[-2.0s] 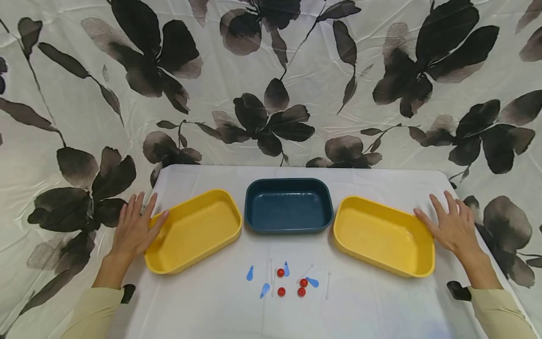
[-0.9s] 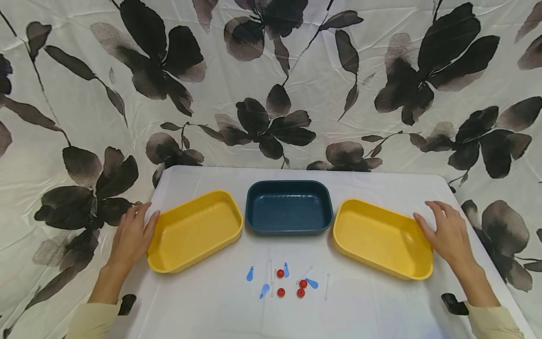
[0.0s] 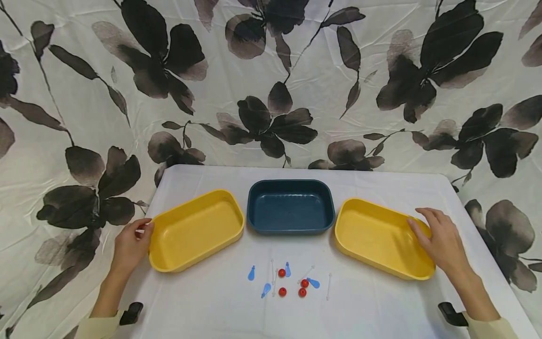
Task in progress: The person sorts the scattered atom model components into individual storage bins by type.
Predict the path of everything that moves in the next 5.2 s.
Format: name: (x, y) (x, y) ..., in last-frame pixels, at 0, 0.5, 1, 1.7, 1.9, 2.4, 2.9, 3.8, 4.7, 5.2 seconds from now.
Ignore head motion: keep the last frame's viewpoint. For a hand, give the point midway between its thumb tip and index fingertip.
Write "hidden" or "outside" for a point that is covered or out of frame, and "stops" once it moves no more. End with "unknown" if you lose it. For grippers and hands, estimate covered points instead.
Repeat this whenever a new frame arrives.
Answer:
right hand: (403, 216) (394, 218) (381, 221) (360, 225) (352, 226) (336, 231) (325, 238) (313, 261) (317, 273) (315, 268)

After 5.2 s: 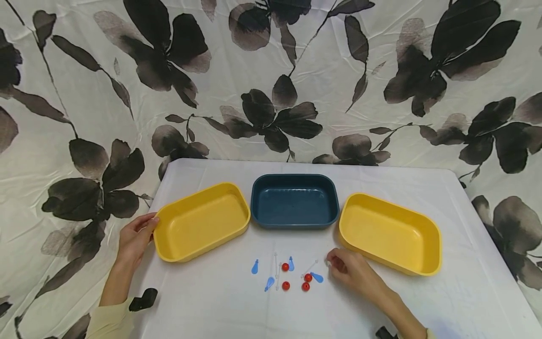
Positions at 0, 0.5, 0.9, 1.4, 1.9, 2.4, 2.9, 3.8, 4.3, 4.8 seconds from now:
white cotton-swab-like stick: (329, 272) (326, 260) (323, 252) (318, 243) (308, 232) (298, 220) (287, 212) (263, 204) (245, 203) (233, 206)
right hand: (319, 263) (315, 253) (312, 244) (307, 234) (298, 224) (288, 212) (279, 204) (255, 194) (238, 194) (224, 196)

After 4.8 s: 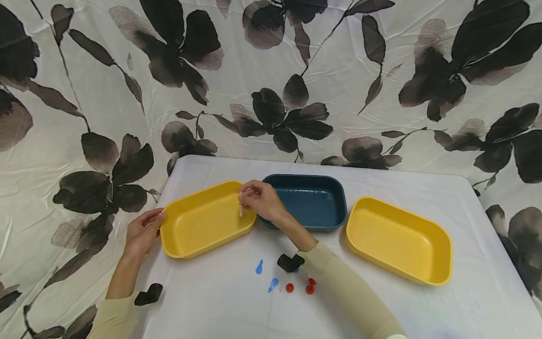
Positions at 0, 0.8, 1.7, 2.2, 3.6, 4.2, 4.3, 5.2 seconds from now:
white cotton-swab-like stick: (240, 205) (229, 213) (225, 222) (226, 224) hidden hidden hidden hidden
right hand: (232, 195) (220, 204) (217, 214) (220, 216) (227, 211) (243, 213) (245, 214) (267, 230)

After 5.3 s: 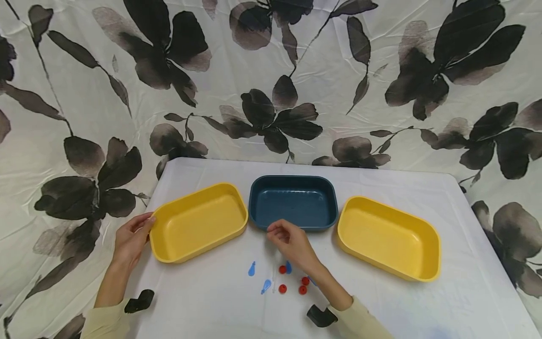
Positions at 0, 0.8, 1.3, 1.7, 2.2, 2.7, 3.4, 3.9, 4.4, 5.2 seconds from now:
white cotton-swab-like stick: (273, 266) (273, 266) (273, 266) (273, 266) (271, 265) (268, 264) (257, 255) (249, 241) (239, 225) (227, 217)
right hand: (260, 233) (264, 251) (264, 255) (262, 255) (260, 253) (260, 254) (251, 245) (240, 229) (233, 216) (220, 207)

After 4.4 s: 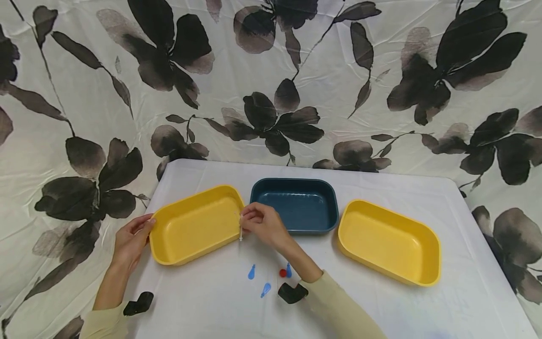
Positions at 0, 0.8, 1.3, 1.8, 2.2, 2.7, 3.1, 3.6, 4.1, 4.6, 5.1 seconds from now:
white cotton-swab-like stick: (240, 228) (228, 219) (222, 222) (220, 224) (220, 226) hidden hidden hidden hidden hidden hidden
right hand: (234, 218) (221, 209) (214, 212) (213, 214) (212, 218) (213, 219) (211, 215) (214, 215) (222, 216) (233, 222) (246, 231)

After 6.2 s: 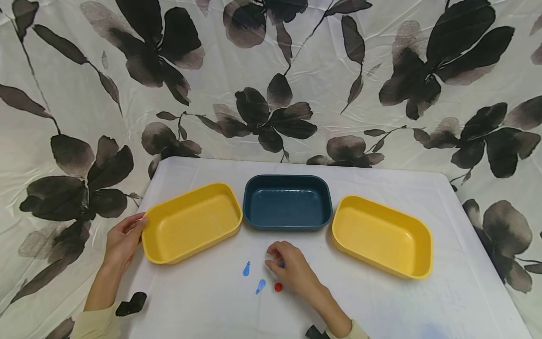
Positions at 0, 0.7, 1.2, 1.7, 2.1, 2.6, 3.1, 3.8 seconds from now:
white cotton-swab-like stick: (272, 281) (272, 281) (272, 281) (272, 281) (272, 281) (267, 273) (259, 267) (253, 247)
right hand: (259, 257) (263, 263) (262, 264) (259, 262) (258, 262) (260, 260) (253, 255) (242, 236)

